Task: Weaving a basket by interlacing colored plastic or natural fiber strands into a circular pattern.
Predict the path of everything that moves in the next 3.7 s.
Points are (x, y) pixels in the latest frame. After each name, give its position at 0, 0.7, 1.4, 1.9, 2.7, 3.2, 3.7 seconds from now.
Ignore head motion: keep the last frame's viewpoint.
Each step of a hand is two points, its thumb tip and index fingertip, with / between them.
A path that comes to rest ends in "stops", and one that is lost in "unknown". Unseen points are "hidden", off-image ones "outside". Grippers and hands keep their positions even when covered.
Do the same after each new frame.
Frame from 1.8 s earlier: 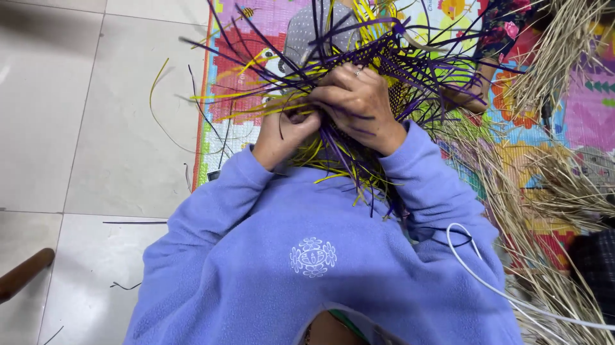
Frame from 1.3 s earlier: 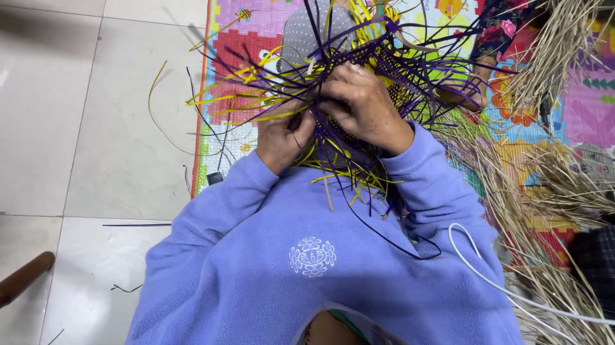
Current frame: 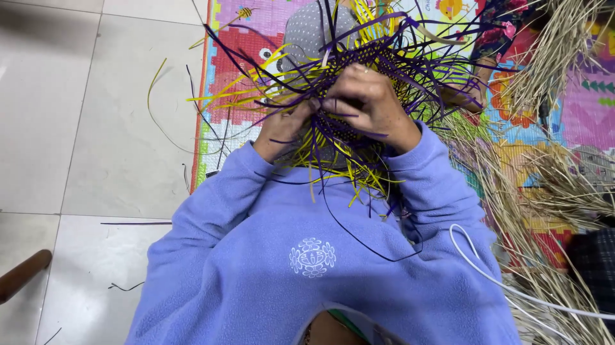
purple and yellow woven basket: (363, 88) (365, 88) (365, 87) (368, 94) (376, 95) stops
left hand: (314, 104)/(320, 95) (321, 98)/(319, 106) (317, 97)/(318, 105) (322, 110)/(317, 109) (326, 127)/(325, 116) (329, 118)/(324, 108) (323, 121)/(318, 110)
right hand: (326, 106)/(330, 102) (338, 122)/(331, 111) (338, 124)/(333, 114) (329, 172)/(331, 165) (336, 123)/(336, 121) (333, 116)/(331, 109) (334, 115)/(332, 114)

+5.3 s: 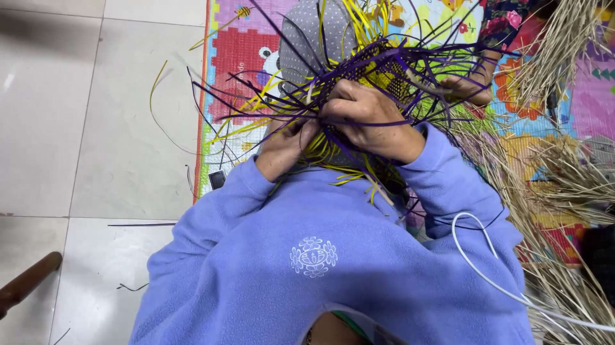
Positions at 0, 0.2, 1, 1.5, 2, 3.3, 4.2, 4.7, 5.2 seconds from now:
left hand: (318, 124)/(325, 124) (324, 115)/(325, 116) (308, 119)/(312, 123) (315, 124)/(318, 119) (320, 118)/(322, 114) (317, 116)/(318, 116) (320, 112)/(318, 106) (314, 129)/(318, 118) (326, 120)/(320, 118)
right hand: (327, 114)/(328, 117) (328, 118)/(332, 117) (328, 116)/(326, 120) (328, 118)/(322, 122) (325, 112)/(321, 109) (321, 123)/(323, 115) (347, 127)/(335, 121) stops

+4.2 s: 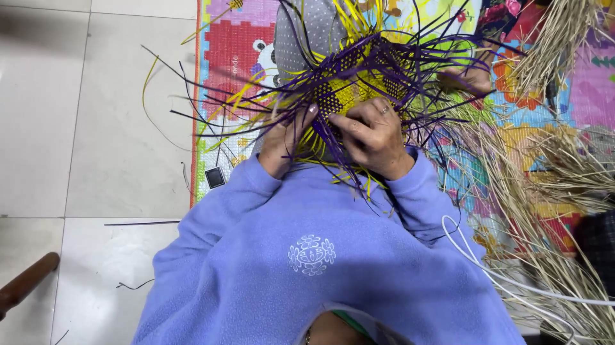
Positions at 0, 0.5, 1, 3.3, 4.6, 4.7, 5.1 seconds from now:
left hand: (316, 109)/(314, 104) (310, 127)/(315, 116) (322, 118)/(316, 116) (293, 112)/(300, 110) (321, 117)/(310, 113) (317, 119)/(315, 118) (312, 122)/(316, 105)
right hand: (343, 125)/(331, 118) (340, 125)/(324, 110) (340, 121)/(328, 110) (330, 118)/(319, 106) (321, 103)/(320, 100) (322, 103)/(321, 99) (318, 108)/(318, 105)

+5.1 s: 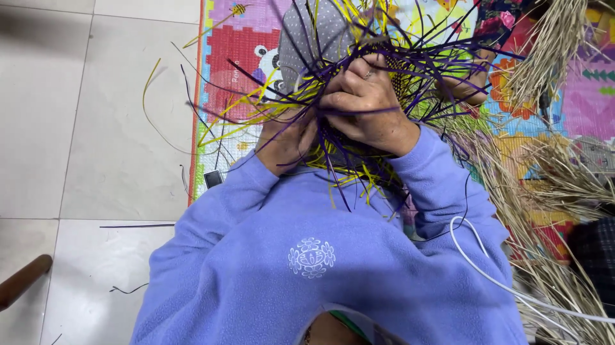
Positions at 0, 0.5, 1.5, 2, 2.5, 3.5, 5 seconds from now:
purple and yellow woven basket: (363, 88) (365, 86) (350, 99) (361, 112) (367, 99) (350, 107) (351, 122)
left hand: (316, 121)/(321, 105) (326, 109)/(327, 100) (331, 103)/(337, 89) (344, 110)/(331, 95) (323, 85)/(297, 61) (179, 62)/(196, 50) (216, 129)/(214, 128)
right hand: (324, 108)/(324, 104) (332, 116)/(329, 116) (328, 135)/(333, 127) (321, 153)/(331, 152) (322, 122)/(319, 73) (317, 174)/(346, 112) (340, 158)/(341, 144)

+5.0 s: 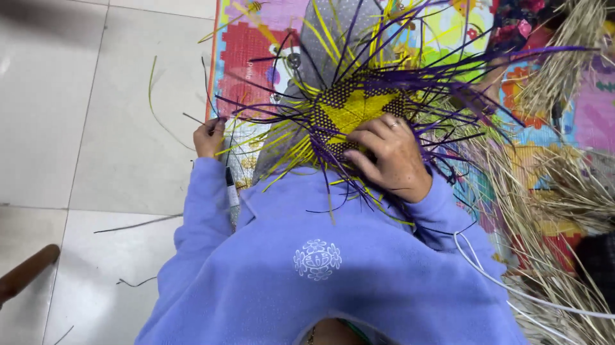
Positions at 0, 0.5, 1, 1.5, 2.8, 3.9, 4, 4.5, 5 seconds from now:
purple and yellow woven basket: (361, 113) (351, 113) (362, 113) (362, 113) (362, 113) (395, 102) (393, 102) (357, 109) (356, 109)
loose purple strand: (217, 121) (233, 115) (338, 185) (340, 183) (371, 97) (385, 81) (382, 81) (354, 98) (349, 113)
left hand: (223, 124)/(221, 122) (231, 118)/(227, 114) (298, 205)/(297, 203) (335, 183)/(335, 182) (227, 154)/(233, 150) (346, 107)/(341, 90) (335, 108)/(327, 106) (294, 132)/(290, 130) (297, 127)/(294, 129)
right hand: (348, 152)/(349, 138) (359, 137)/(359, 128) (342, 172)/(343, 157) (344, 189)/(348, 160) (546, 21)/(541, 31) (456, 22)/(456, 25) (456, 22)/(455, 26) (464, 8)/(488, 11) unknown

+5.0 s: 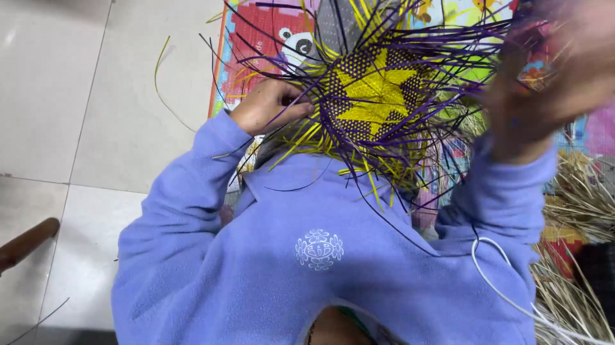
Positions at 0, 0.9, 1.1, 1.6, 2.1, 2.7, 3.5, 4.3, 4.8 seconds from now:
purple and yellow woven basket: (373, 93) (339, 97) (339, 101) (346, 101) (351, 101) (368, 96) (382, 92) (389, 94) (394, 86)
loose purple strand: (360, 100) (339, 91) (335, 92) (322, 95) (320, 96) hidden hidden hidden hidden
left hand: (307, 111)/(303, 113) (295, 113)/(293, 109) (294, 112)/(292, 111) (286, 115)/(282, 116) (281, 116)/(278, 117) (312, 100)/(310, 109) (320, 96)/(313, 109) (329, 105)/(314, 115) (332, 95)/(326, 104)

